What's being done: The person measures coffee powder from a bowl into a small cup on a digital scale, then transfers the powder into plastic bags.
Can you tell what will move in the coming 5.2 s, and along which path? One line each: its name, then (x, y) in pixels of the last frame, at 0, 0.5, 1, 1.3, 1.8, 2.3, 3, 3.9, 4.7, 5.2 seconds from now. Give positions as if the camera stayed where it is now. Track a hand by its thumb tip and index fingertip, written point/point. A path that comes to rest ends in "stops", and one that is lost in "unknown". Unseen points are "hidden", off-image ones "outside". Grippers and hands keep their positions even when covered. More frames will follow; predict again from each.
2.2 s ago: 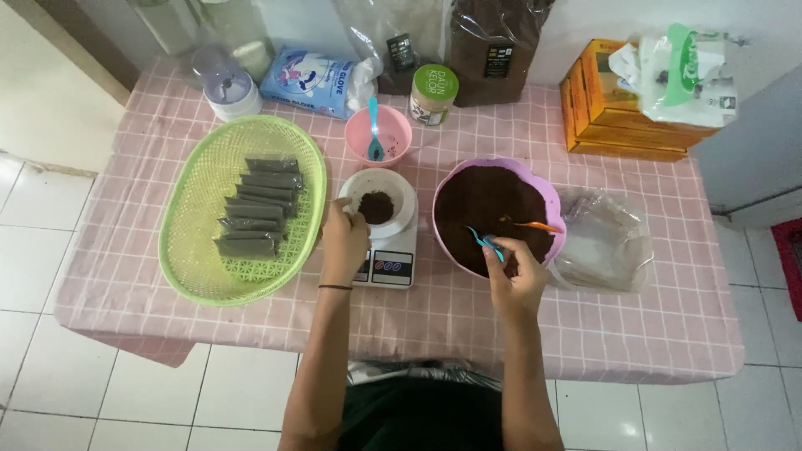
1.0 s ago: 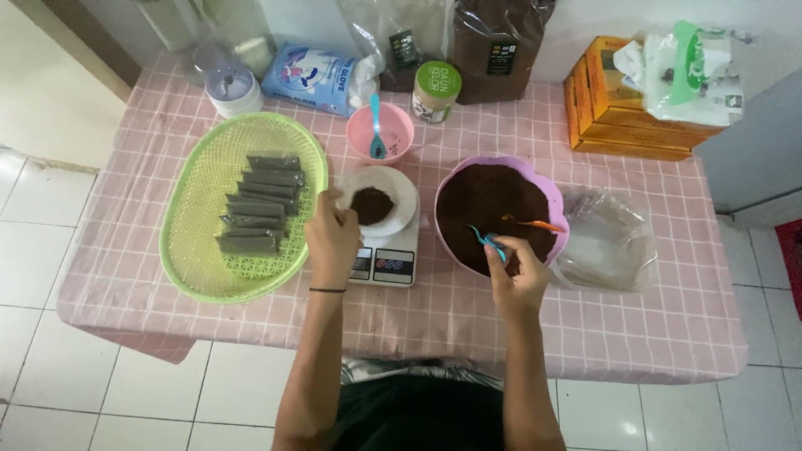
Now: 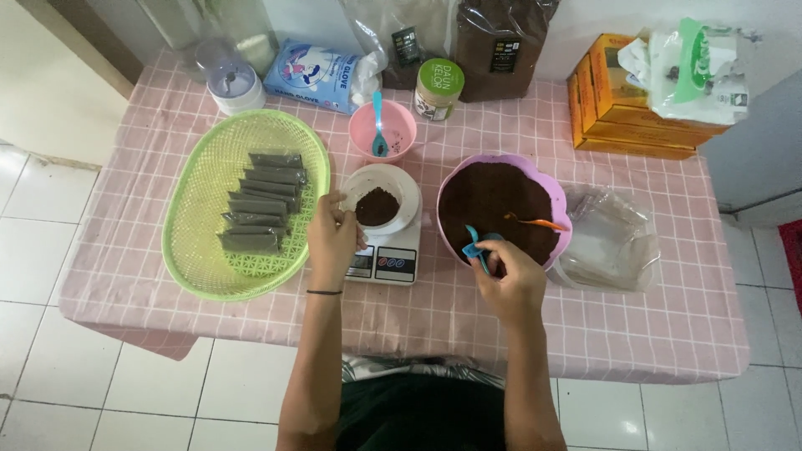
small clear plastic cup: (375, 200) (376, 197) (376, 197) (376, 196) (372, 142) (368, 124) (352, 101) (361, 99) (366, 99) (374, 103)
light blue plastic spoon: (378, 127) (378, 127) (378, 127) (378, 127) (378, 127) (378, 127) (378, 127) (383, 119) (412, 92) (403, 77)
left hand: (346, 214)/(347, 199) (344, 211)/(345, 196) (345, 212)/(344, 196) (344, 211)/(343, 195) (344, 157)/(339, 141) (342, 136)/(337, 121) (336, 123)/(330, 118) (339, 120)/(338, 114) (353, 121)/(348, 118) (360, 124)/(354, 120)
right hand: (472, 253)/(476, 248) (394, 292)/(396, 277) (389, 287)/(383, 261) (391, 287)/(382, 261) (392, 285)/(385, 263) (380, 221)/(379, 212) (418, 62)/(425, 71) (391, 101)/(376, 92) (438, 95)/(434, 104) (429, 95)/(427, 102)

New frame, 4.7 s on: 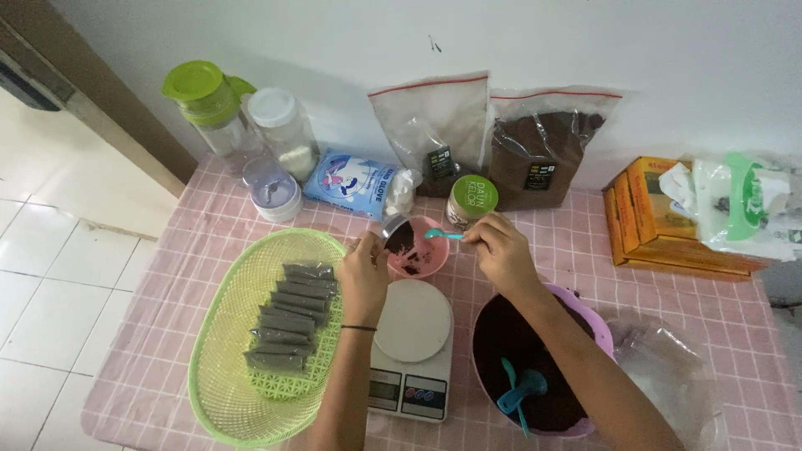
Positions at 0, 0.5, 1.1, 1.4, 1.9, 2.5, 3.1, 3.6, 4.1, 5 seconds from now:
small clear plastic cup: (399, 233) (407, 234) (406, 234) (407, 234) (406, 228) (408, 223) (405, 223) (395, 218) (397, 239) (400, 313)
light blue plastic spoon: (446, 234) (438, 229) (430, 234) (433, 236) (432, 236) (430, 240) (432, 240) (437, 251) (427, 251) (429, 261)
left hand: (385, 253)/(380, 253) (391, 254)/(385, 251) (391, 253)/(386, 251) (388, 256)/(385, 254) (382, 252)/(384, 256) (383, 252)/(386, 251) (379, 250)/(381, 256) (383, 248)/(376, 251) (381, 257)/(375, 262) (370, 308)/(369, 302)
right hand: (472, 233)/(468, 244) (463, 242)/(462, 251) (452, 247)/(452, 250) (453, 251)/(452, 252) (450, 251)/(451, 255) (448, 252)/(453, 263) (452, 253)/(454, 262) (458, 258)/(455, 256) (447, 261)/(436, 260) (427, 421)/(435, 412)

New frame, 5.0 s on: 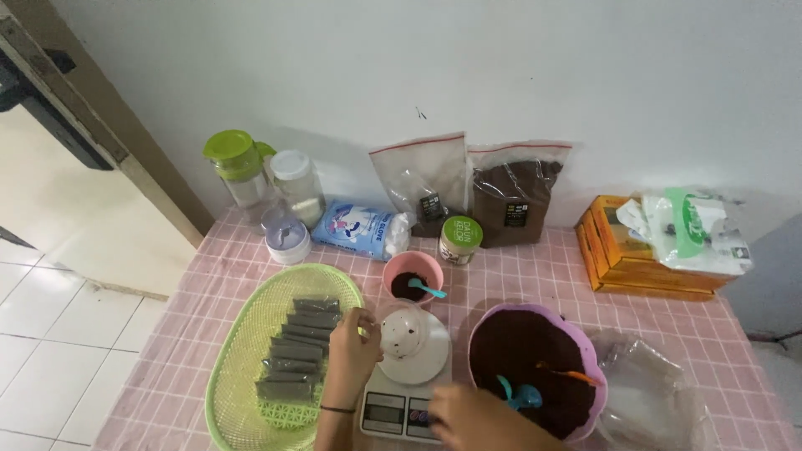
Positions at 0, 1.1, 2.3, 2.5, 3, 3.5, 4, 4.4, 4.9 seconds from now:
small clear plastic cup: (402, 331) (400, 340) (403, 345) (403, 345) (406, 347) stops
left hand: (375, 327)/(374, 322) (369, 337)/(368, 333) (374, 340)/(373, 336) (374, 341)/(374, 337) (381, 343)/(379, 337) (389, 338)/(384, 328) (366, 337)/(373, 336) (363, 342)/(375, 338) (361, 343)/(373, 340)
right hand: (432, 434)/(438, 426) (438, 446)/(423, 416) (430, 445)/(417, 419) (426, 441)/(416, 421) (430, 448)/(418, 422) (431, 447)/(417, 422) (430, 441)/(418, 420) (428, 443)/(425, 395) (427, 434)/(428, 396)

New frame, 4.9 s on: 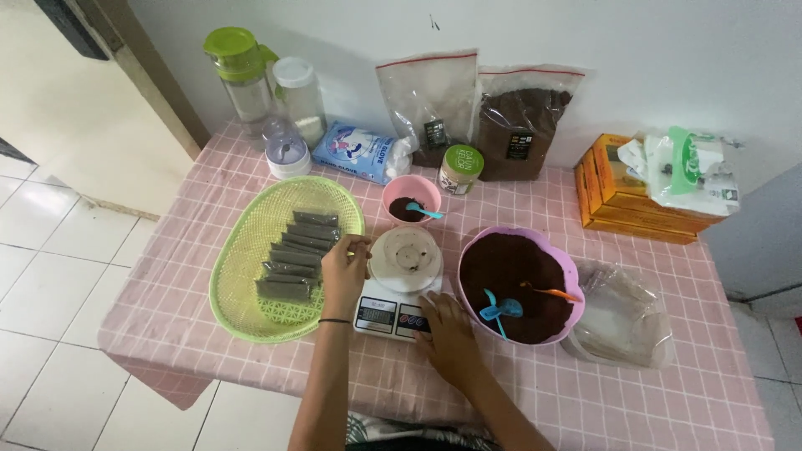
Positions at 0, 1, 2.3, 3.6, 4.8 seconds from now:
left hand: (360, 245)/(371, 244) (358, 244)/(372, 243) (375, 255)/(384, 252) (370, 254)/(381, 250) (368, 253)/(380, 250)
right hand: (416, 333)/(419, 301) (417, 334)/(420, 301) (411, 333)/(408, 319) stops

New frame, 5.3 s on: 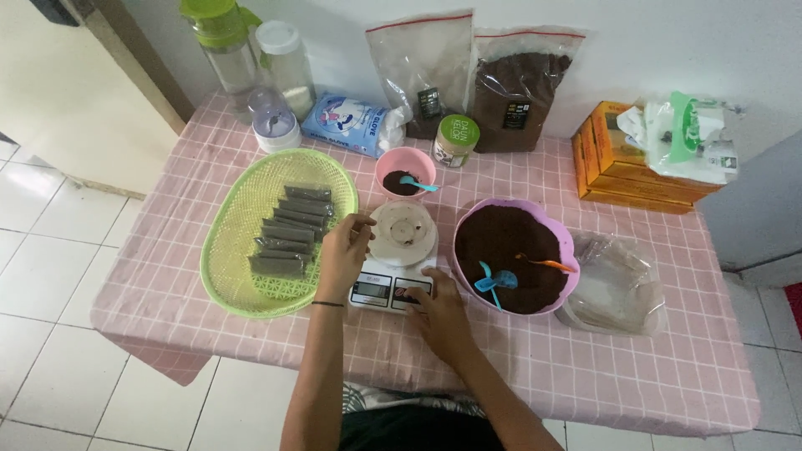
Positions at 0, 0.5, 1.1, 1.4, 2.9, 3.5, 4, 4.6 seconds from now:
small pink bowl: (405, 173) (405, 173) (409, 166) (405, 178) (423, 181) (414, 189) stops
light blue plastic spoon: (417, 184) (417, 184) (420, 173) (412, 175) (438, 196) (443, 219) stops
left hand: (364, 229)/(374, 226) (384, 229)/(389, 225) (387, 173)/(384, 164) (376, 178)/(374, 171) (382, 190)/(385, 175) (374, 199)/(375, 193) (381, 194)/(374, 196) (376, 199)/(380, 201)
right hand: (410, 305)/(409, 293) (422, 295)/(423, 277) (441, 195)/(433, 177) (430, 185)/(422, 173) (448, 223)/(457, 222) (451, 238)/(459, 245) (444, 239)/(452, 245) (444, 238)/(452, 246)

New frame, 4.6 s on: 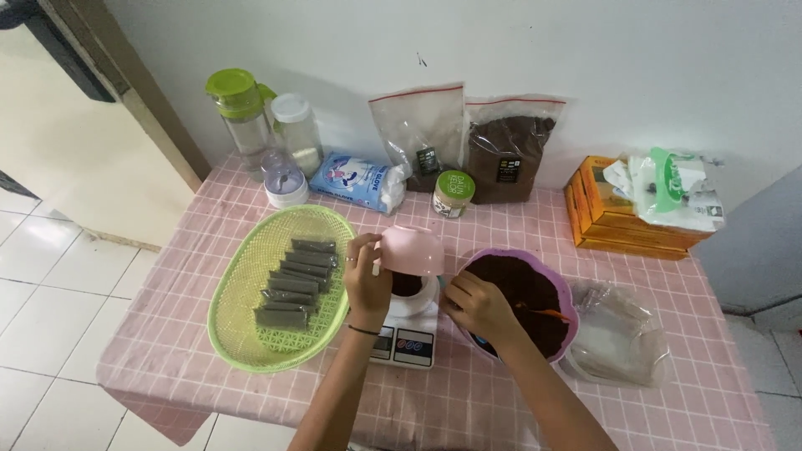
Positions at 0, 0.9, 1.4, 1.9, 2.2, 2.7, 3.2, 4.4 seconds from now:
small pink bowl: (411, 251) (413, 247) (411, 243) (398, 235) (399, 228) (416, 216) (417, 220) (426, 223)
light blue plastic spoon: (438, 278) (433, 277) (425, 278) (438, 264) (440, 249) (446, 230) (443, 232) (431, 229)
left hand: (377, 256)/(380, 259) (378, 252)/(381, 256) (376, 255)/(377, 252) (361, 244)/(362, 243) (369, 242)/(360, 242) (385, 216)/(383, 209) (392, 219)/(391, 211) (493, 345)/(496, 335)
right hand: (442, 292)/(451, 300) (442, 290)/(449, 302) (430, 299)/(441, 306) (443, 280)/(451, 282) (457, 272)/(461, 278) (456, 239)/(464, 239) (449, 230)/(447, 225) (509, 337)/(508, 314)

